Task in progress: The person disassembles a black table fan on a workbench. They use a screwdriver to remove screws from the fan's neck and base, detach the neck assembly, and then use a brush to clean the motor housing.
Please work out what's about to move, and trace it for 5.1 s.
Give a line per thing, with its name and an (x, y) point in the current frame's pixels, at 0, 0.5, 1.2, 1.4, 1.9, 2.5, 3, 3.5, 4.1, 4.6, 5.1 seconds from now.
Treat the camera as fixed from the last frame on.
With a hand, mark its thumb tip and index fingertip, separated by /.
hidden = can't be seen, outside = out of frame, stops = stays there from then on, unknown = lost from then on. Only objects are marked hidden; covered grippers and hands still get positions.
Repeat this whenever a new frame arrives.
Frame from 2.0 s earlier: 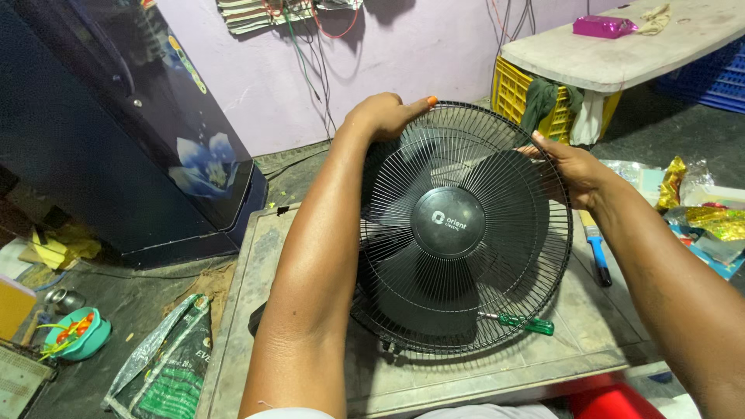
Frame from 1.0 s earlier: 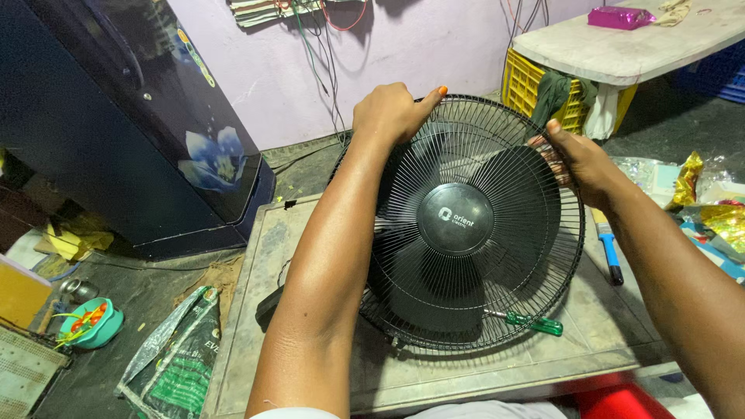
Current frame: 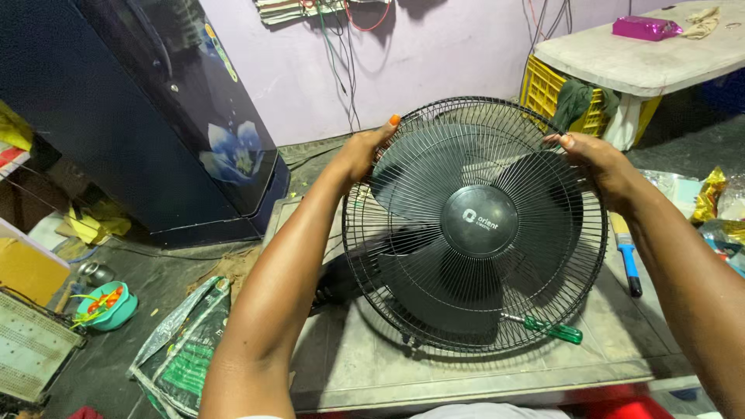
left hand: (394, 123)/(389, 140) (403, 116)/(397, 128) (370, 153)/(392, 166) (375, 153)/(389, 165) (377, 149)/(388, 158) (391, 157)/(385, 169) (364, 211)/(359, 198) (374, 203)/(362, 188) (429, 136)/(391, 123) (465, 111)/(418, 117) (463, 113)/(418, 119)
right hand: (565, 139)/(545, 145) (586, 130)/(558, 131) (583, 134)/(561, 149) (593, 136)/(569, 153) (591, 137)/(571, 155) (588, 140)/(560, 153) (583, 137)/(555, 150) (592, 131)/(565, 146) (544, 143)/(547, 110) (511, 137)/(534, 108) (533, 124)/(536, 111)

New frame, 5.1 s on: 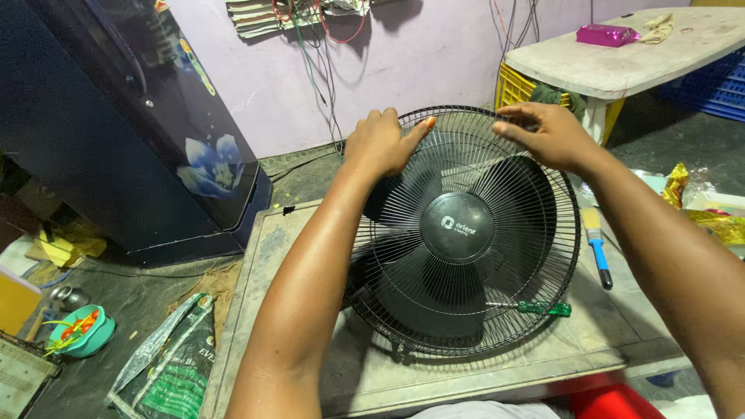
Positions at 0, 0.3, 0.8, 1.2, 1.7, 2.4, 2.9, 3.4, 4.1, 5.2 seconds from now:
black table fan: (456, 233) (456, 235) (454, 235) (452, 234) (440, 224) (429, 219) (407, 198) (389, 196) (370, 185) (355, 185)
green-handled screwdriver: (527, 306) (527, 306) (527, 306) (527, 306) (527, 306) (527, 306) (527, 306) (527, 306) (527, 306) (375, 204)
left hand: (433, 122)/(391, 129) (431, 123)/(392, 125) (429, 121)/(392, 115) (416, 121)/(388, 123) (379, 111)/(362, 127) (378, 207)/(354, 169) (365, 294)/(355, 283) (346, 278)/(342, 271) (324, 233)/(314, 222) (318, 233)/(313, 225)
right hand: (500, 130)/(503, 118) (572, 166)/(550, 145) (581, 211)/(576, 197) (581, 208)/(576, 201) (551, 225)/(570, 178) (519, 217)/(557, 162) (468, 149)/(516, 112) (459, 137)/(477, 113) (549, 333)/(527, 284) (408, 205)/(388, 187)

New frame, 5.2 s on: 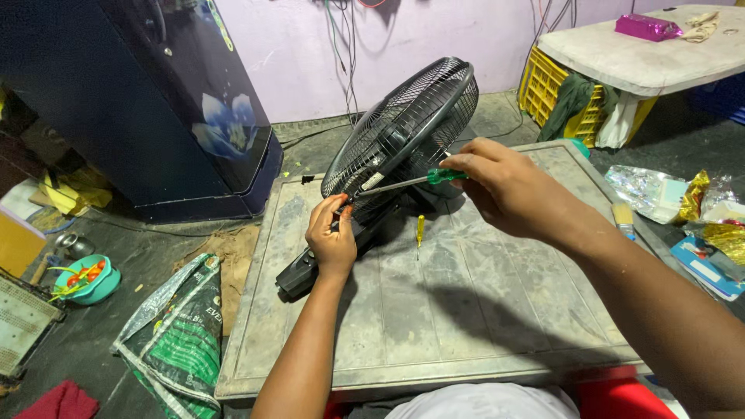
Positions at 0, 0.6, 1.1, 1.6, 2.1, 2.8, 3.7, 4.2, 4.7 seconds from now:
green-handled screwdriver: (426, 179) (406, 164) (406, 146) (403, 141) (409, 159) (414, 154) (413, 158) stops
right hand: (459, 184)/(442, 163) (425, 166)/(417, 140) (422, 131)/(432, 92) (429, 116)/(441, 101) (439, 142)/(454, 133) (445, 136)/(456, 131) (440, 133)/(458, 137) (433, 145)/(448, 144) (435, 136)/(450, 138)

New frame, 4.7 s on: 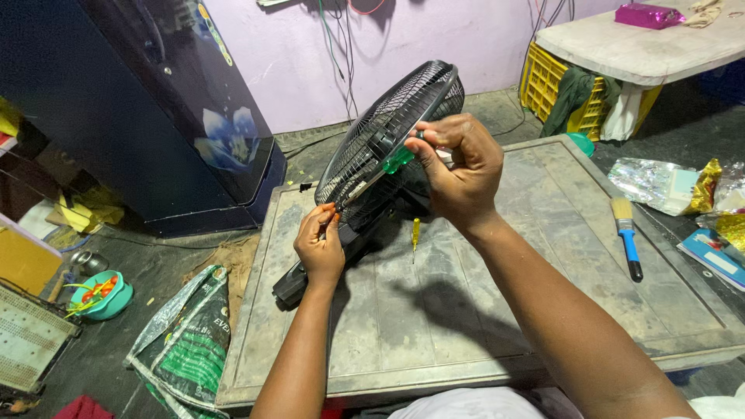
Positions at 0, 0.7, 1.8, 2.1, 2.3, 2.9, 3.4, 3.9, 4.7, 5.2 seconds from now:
green-handled screwdriver: (389, 168) (387, 164) (385, 167) (385, 168) (381, 168) (382, 163) (385, 166) (382, 170) (488, 222) (515, 317)
left hand: (334, 214)/(332, 210) (335, 214)/(333, 210) (334, 215)/(332, 211) (334, 216)/(332, 212) (334, 216)/(332, 212) (333, 215)/(331, 211) (333, 215)/(331, 211) (333, 216)/(331, 212) (314, 225)/(300, 211) (349, 289)/(321, 257)
right hand: (413, 142)/(428, 144) (412, 144)/(423, 143) (407, 142)/(421, 143) (406, 141)/(418, 143) (404, 145)/(417, 148) (404, 143)/(420, 142) (410, 148)/(431, 149) (410, 149)/(431, 156) (519, 226)/(530, 212) (544, 332)/(551, 309)

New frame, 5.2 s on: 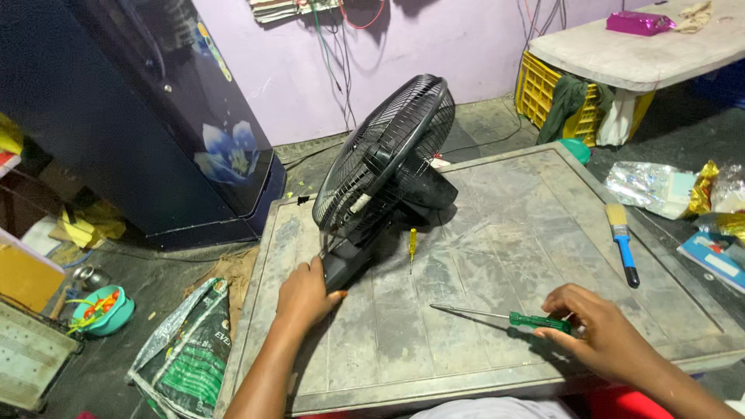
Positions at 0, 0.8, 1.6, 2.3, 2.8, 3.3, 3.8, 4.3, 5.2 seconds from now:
black table fan: (382, 177) (383, 225) (386, 227) (387, 227) (382, 226) (385, 223) (418, 198) (443, 212) (447, 213)
green-handled screwdriver: (510, 318) (492, 329) (445, 332) (428, 329) (440, 337) (522, 257) (503, 225) (511, 251) (526, 330)
left hand: (345, 293)/(317, 262) (329, 351)/(315, 300) (357, 327)/(327, 310) (356, 329)/(324, 316) (329, 359)/(303, 319) (289, 366)/(273, 311) (348, 368)/(343, 221) (462, 323)/(483, 317) (354, 185)/(363, 196)
right hand: (539, 333)/(546, 309) (514, 351)/(495, 326) (456, 348)/(452, 330) (433, 341)/(427, 332) (468, 364)/(457, 344) (554, 278)/(535, 256) (515, 243)/(513, 225) (509, 261)/(513, 255) (492, 308)/(485, 283)

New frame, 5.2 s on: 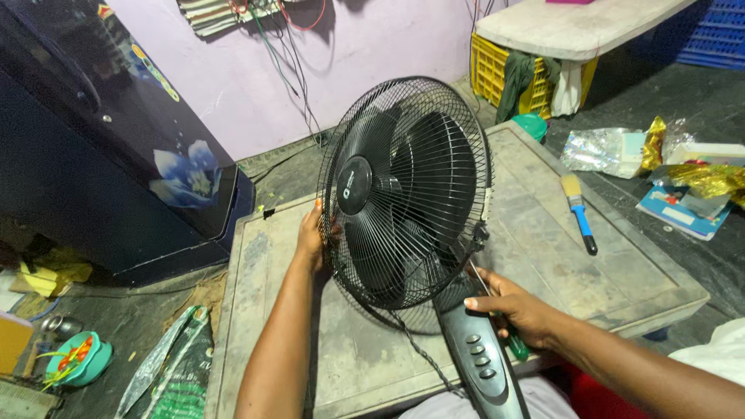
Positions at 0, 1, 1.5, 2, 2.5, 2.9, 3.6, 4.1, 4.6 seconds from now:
black table fan: (413, 215) (444, 201) (440, 202) (424, 206) (429, 186) (417, 189) (256, 204) (238, 235) (300, 247)
green-handled screwdriver: (503, 320) (548, 262) (538, 242) (521, 243) (496, 228) (499, 215) (458, 234) (460, 239) (477, 225)
left hand: (319, 203)/(331, 212) (292, 219)/(301, 231) (305, 247)/(296, 233) (426, 307)/(410, 284) (466, 252)/(423, 180) (483, 231)/(434, 166) (190, 162)/(139, 151) (110, 237)/(100, 242) (210, 282)/(205, 282)
right hand: (466, 305)/(459, 279) (542, 204)/(520, 212) (531, 189)/(522, 204) (484, 224)/(493, 220) (456, 254)/(461, 243) (464, 245)/(466, 202) (431, 263)/(443, 227) (434, 263)/(443, 239) (448, 251)/(457, 227)

